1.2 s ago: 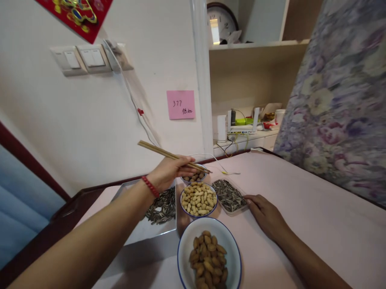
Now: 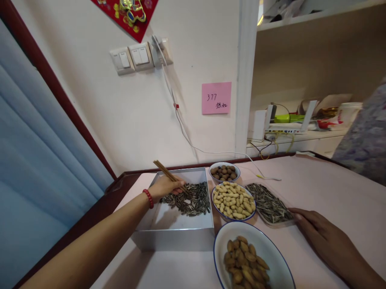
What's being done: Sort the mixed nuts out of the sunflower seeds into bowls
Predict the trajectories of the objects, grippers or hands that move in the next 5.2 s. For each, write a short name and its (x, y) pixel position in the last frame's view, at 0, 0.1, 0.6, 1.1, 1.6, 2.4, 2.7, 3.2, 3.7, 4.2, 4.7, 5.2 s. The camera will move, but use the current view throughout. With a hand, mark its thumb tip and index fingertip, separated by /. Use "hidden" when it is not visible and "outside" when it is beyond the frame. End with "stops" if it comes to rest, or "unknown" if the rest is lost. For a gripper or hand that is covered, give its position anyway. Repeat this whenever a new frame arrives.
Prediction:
pair of wooden chopsticks: (169, 176) (172, 178) (173, 180) (174, 180) (173, 179) (174, 181) (174, 182) (175, 182) (175, 183) (175, 184) (174, 180) (164, 170)
left hand: (188, 183)/(187, 184) (188, 184)/(188, 185) (190, 187)/(190, 187) (189, 185)/(189, 187) (190, 184)/(188, 185) (190, 185)/(190, 188) (191, 190)/(192, 190) (191, 186)/(193, 186) (191, 188)/(194, 187) (190, 190)/(193, 188) (189, 185)/(189, 188) (180, 172)/(183, 174)

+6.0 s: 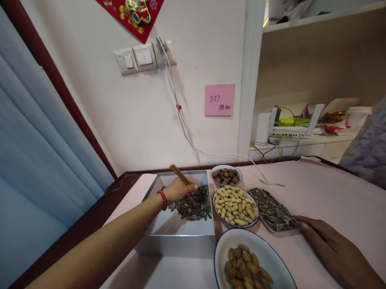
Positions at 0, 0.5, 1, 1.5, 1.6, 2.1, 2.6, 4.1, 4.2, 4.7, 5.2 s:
left hand: (200, 187)/(199, 189) (193, 181)/(194, 184) (191, 184)/(192, 186) (194, 184)/(195, 185) (195, 185)/(196, 185) (199, 189)/(198, 187) (197, 189)/(199, 187) (198, 190)/(199, 192) (198, 190)/(199, 191) stops

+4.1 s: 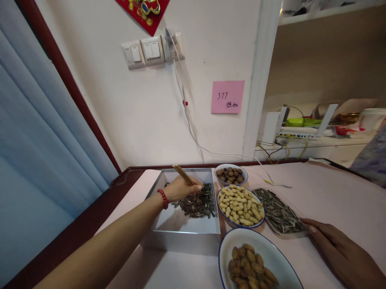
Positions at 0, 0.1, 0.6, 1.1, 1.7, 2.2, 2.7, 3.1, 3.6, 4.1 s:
pair of wooden chopsticks: (188, 180) (188, 180) (188, 180) (188, 180) (189, 181) (190, 183) (190, 182) (175, 166) (179, 181) (205, 153)
small round dark brown nut: hidden hidden hidden hidden hidden hidden hidden (202, 181) (241, 206) (238, 171)
left hand: (203, 187)/(203, 189) (203, 187)/(203, 188) (202, 189)/(204, 189) (202, 190)/(205, 187) (202, 192)/(206, 189) (202, 194)/(207, 190) (203, 193)/(204, 195) (194, 171)/(195, 173) (203, 183)/(212, 186) (224, 154)/(225, 157)

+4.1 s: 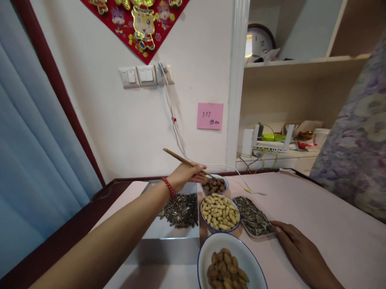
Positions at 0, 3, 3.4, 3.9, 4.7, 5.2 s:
pair of wooden chopsticks: (190, 165) hidden (180, 206) (174, 201) (177, 200) (174, 197)
left hand: (206, 166)/(206, 169) (110, 251)/(122, 220) (119, 215)/(130, 215) (125, 223)/(138, 224) stops

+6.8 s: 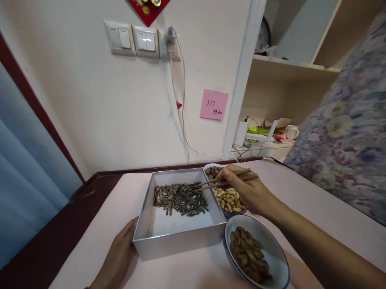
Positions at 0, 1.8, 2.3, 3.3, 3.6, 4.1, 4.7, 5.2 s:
pair of wooden chopsticks: (226, 181) (308, 180) (209, 181) (251, 174) (320, 186) (234, 184) (199, 183) (244, 180)
right hand: (224, 170)/(220, 181) (308, 168)/(291, 174) (205, 173)/(207, 183) (253, 164)/(244, 172) (320, 171)/(305, 176) (233, 174)/(228, 180) (193, 176)/(198, 185) (245, 170)/(238, 177)

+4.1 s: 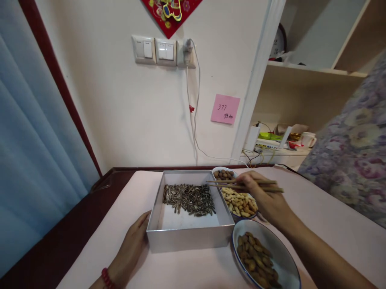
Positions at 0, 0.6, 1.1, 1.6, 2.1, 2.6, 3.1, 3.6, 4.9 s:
pair of wooden chopsticks: (244, 185) (209, 183) (255, 182) (331, 198) (226, 185) (214, 186) (279, 189) (330, 199) (222, 190)
right hand: (244, 176)/(238, 182) (203, 175)/(207, 185) (256, 172)/(248, 179) (329, 184)/(314, 187) (222, 177)/(222, 186) (208, 177)/(213, 188) (281, 177)/(269, 183) (328, 186)/(310, 189) (215, 183)/(221, 193)

